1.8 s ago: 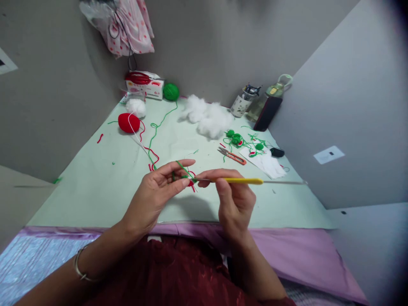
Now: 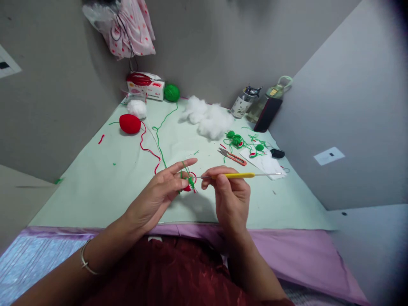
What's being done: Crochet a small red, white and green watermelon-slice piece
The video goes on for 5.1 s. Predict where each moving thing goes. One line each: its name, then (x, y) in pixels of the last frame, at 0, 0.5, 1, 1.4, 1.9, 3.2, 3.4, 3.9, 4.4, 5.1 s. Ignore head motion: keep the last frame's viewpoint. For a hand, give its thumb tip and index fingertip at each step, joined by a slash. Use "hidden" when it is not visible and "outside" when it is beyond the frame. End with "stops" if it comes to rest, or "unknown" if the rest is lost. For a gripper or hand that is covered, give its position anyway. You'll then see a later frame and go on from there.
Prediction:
yellow-handled crochet hook: (240, 176) (237, 180) (243, 176) (223, 221) (222, 220) (236, 189) (240, 179) (248, 180) (247, 200) (247, 190)
crocheted watermelon-slice piece: (189, 184) (197, 183) (194, 185) (190, 185) (192, 182) (199, 189) (199, 186) (195, 185) (192, 178) (191, 180)
left hand: (192, 179)/(196, 160) (203, 187)/(200, 162) (197, 182)/(196, 163) (195, 183)/(194, 166) (196, 179)/(194, 158) (200, 185)/(201, 167) (199, 183)/(198, 163) (195, 183)/(196, 164) (191, 180)/(194, 167) (192, 179)/(192, 168)
right hand: (217, 175)/(208, 175) (211, 179)/(202, 178) (221, 176)/(210, 177) (200, 192)/(189, 187) (199, 193)/(193, 186) (211, 184)/(203, 182) (217, 177)/(210, 176) (222, 178)/(212, 179) (217, 189)/(206, 185) (219, 182)/(207, 179)

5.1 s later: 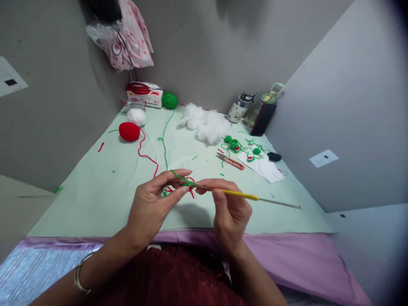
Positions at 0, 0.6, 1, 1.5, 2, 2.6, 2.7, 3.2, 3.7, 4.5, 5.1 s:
yellow-handled crochet hook: (242, 196) (217, 222) (206, 225) (236, 217) (239, 200) (238, 182) (237, 177) (247, 205) (208, 228) (241, 187) (237, 189)
crocheted watermelon-slice piece: (189, 186) (187, 181) (188, 176) (195, 189) (199, 191) (198, 188) (197, 187) (194, 187) (193, 186) (192, 194) (196, 189)
left hand: (190, 185)/(189, 175) (186, 181)/(189, 173) (191, 177)/(185, 164) (199, 184)/(198, 165) (203, 187)/(200, 168) (199, 183)/(199, 169) (197, 183)/(197, 170) (196, 186)/(195, 174) (198, 185)/(195, 167) (200, 187)/(200, 166) (204, 193)/(201, 169)
right hand: (215, 188)/(204, 186) (194, 196)/(186, 191) (193, 196)/(184, 186) (207, 197)/(199, 191) (204, 189)/(198, 184) (214, 178)/(207, 178) (218, 177)/(209, 179) (214, 193)/(204, 189) (197, 197)/(186, 191) (218, 183)/(210, 183) (212, 184)/(205, 186)

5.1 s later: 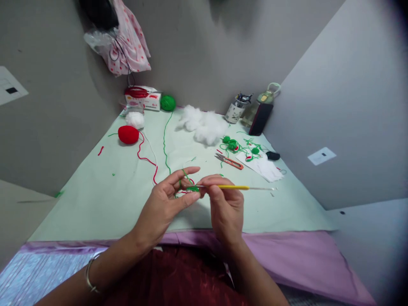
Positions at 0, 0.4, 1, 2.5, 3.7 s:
yellow-handled crochet hook: (234, 188) (230, 195) (244, 192) (240, 191) (268, 189)
left hand: (202, 193)/(199, 170) (200, 183)/(197, 167) (198, 180)/(198, 167) (209, 181)/(208, 167) (214, 177)/(214, 167)
right hand: (209, 184)/(203, 186) (202, 187)/(196, 183) (214, 183)/(207, 180) (213, 183)/(208, 178) (236, 181)/(230, 180)

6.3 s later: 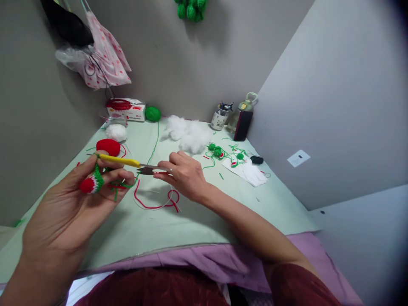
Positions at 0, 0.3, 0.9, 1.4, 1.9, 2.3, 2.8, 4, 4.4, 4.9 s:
yellow-handled crochet hook: hidden (154, 175) (216, 205) (221, 189) (238, 213) (225, 230) (207, 246) (225, 224) (218, 215) (215, 209)
crocheted watermelon-slice piece: hidden (123, 191) (186, 213) (191, 221) (180, 201) (181, 201) (186, 205) (189, 208) stops
orange thread snips: (155, 172) (177, 182) (182, 188) stops
right hand: (154, 174)/(159, 171) (170, 190)/(171, 170) (193, 201)/(193, 199) (208, 187)/(200, 186) (213, 207)/(202, 208) (199, 215)/(188, 215) (194, 215)/(185, 210) (199, 212)/(195, 208) (194, 209)/(188, 207) (197, 209)/(191, 208)

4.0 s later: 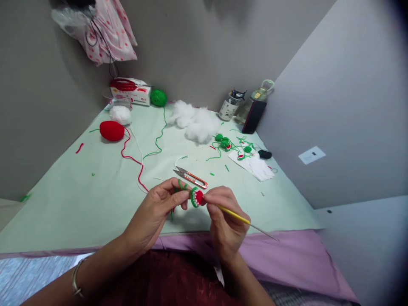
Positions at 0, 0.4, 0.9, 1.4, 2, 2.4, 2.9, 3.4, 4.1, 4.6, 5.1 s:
yellow-handled crochet hook: (237, 217) (229, 206) (227, 200) (234, 192) (230, 198) (229, 202) (217, 207) (230, 203) (229, 207) (229, 205) (230, 202)
crocheted watermelon-slice piece: (198, 197) (195, 198) (196, 200) (188, 195) (198, 199) (198, 201) (197, 189) (206, 192) (201, 190) (200, 196) (198, 199)
left hand: (194, 190)/(189, 193) (193, 195)/(189, 198) (195, 199)/(197, 170) (195, 197)/(197, 173) (201, 197)/(203, 180) (201, 198)/(203, 182) (199, 187)/(197, 175) (135, 148)/(128, 148) (200, 188)/(201, 187) (201, 198)/(201, 193) (203, 191)/(195, 196)
right hand: (208, 202)/(205, 198) (203, 198)/(197, 196) (207, 198)/(200, 197) (218, 191)/(212, 193) (207, 192)/(202, 191) (204, 193)/(200, 192) (200, 191)/(199, 187) (206, 194)/(212, 190) (202, 193)/(206, 193) (199, 197)/(205, 196) (199, 196)/(203, 197)

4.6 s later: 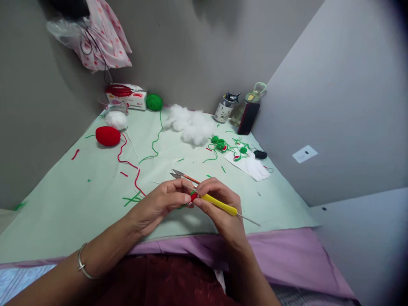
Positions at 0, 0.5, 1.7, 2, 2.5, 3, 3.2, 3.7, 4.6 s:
yellow-handled crochet hook: (222, 206) (224, 202) (218, 196) (217, 196) (217, 197) (218, 200) (219, 198) (219, 198) (228, 194)
crocheted watermelon-slice piece: (194, 198) (192, 201) (193, 201) (192, 200) (193, 199) (193, 201) (193, 200) (193, 203) (201, 187)
left hand: (195, 200)/(195, 195) (197, 193)/(190, 198) (186, 192)/(183, 195) (190, 195)/(190, 192) (184, 190)/(181, 190) (183, 189)/(174, 190) (181, 186)/(171, 189) (180, 182)/(178, 173) (162, 173)/(159, 166)
right hand: (194, 199)/(199, 198) (194, 198)/(197, 199) (196, 197)/(202, 197) (196, 197)/(202, 197) (198, 196)/(202, 196) (196, 199)/(202, 199) (198, 198)/(205, 199) (198, 201)/(205, 201) (204, 185)/(211, 187)

